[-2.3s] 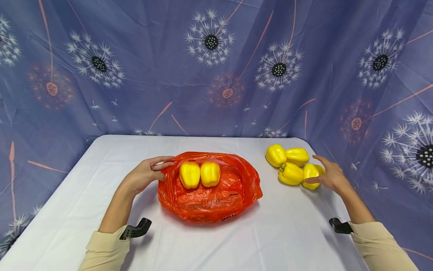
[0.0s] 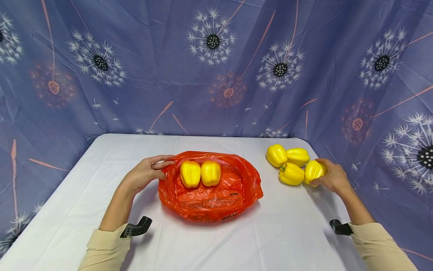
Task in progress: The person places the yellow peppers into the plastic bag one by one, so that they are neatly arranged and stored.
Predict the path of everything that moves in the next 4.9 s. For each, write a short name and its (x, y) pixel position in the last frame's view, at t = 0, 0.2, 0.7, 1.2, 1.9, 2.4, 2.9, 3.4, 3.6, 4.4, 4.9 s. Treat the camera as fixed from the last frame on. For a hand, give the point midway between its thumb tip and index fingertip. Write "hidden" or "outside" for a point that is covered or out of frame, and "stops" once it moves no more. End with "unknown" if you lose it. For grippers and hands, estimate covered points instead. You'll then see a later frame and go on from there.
yellow bell pepper: (315, 172) (316, 170) (315, 163) (307, 157) (283, 151) (264, 151) (250, 156) (239, 162) (235, 167) (232, 178) (231, 179)
right hand: (318, 172) (318, 169) (318, 163) (308, 158) (283, 152) (266, 153) (252, 157) (239, 163) (235, 167) (232, 180) (231, 180)

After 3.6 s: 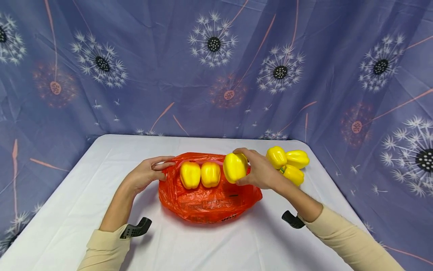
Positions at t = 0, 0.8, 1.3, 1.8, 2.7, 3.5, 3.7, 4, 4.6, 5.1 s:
yellow bell pepper: (235, 168) (232, 179) (231, 180) (231, 179) (230, 178) stops
right hand: (235, 168) (232, 181) (231, 182) (230, 180) (229, 177) (227, 178) (228, 177) (231, 177) (230, 177) (233, 170)

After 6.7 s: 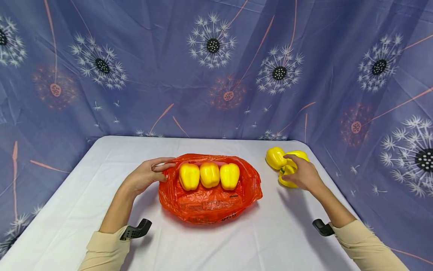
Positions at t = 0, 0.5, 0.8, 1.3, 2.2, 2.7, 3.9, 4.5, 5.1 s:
yellow bell pepper: (289, 176) (289, 176) (289, 176) (289, 177) (289, 180) (289, 181) (286, 175) (275, 166) (256, 160)
right hand: (284, 168) (287, 171) (288, 175) (290, 176) (293, 180) (293, 181) (285, 173) (275, 164) (255, 159)

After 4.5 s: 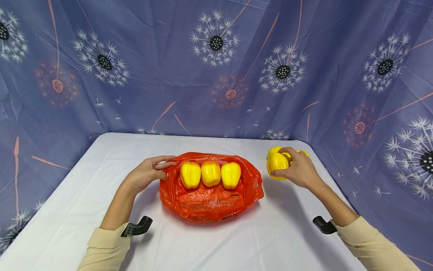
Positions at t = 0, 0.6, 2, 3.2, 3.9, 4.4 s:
yellow bell pepper: (278, 166) (258, 160) (217, 178) (196, 194) (192, 194) (191, 194)
right hand: (277, 163) (256, 158) (213, 178) (191, 196) (187, 195) (185, 195)

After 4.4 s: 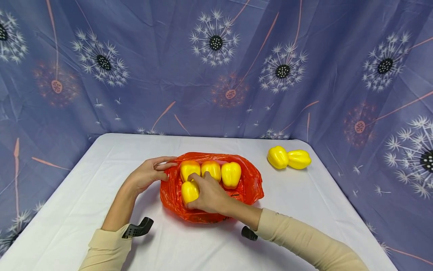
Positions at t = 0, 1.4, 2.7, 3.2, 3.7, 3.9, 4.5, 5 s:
right hand: (186, 195) (188, 193) (194, 187) (214, 172) (234, 164) (243, 160) (268, 152) (275, 154)

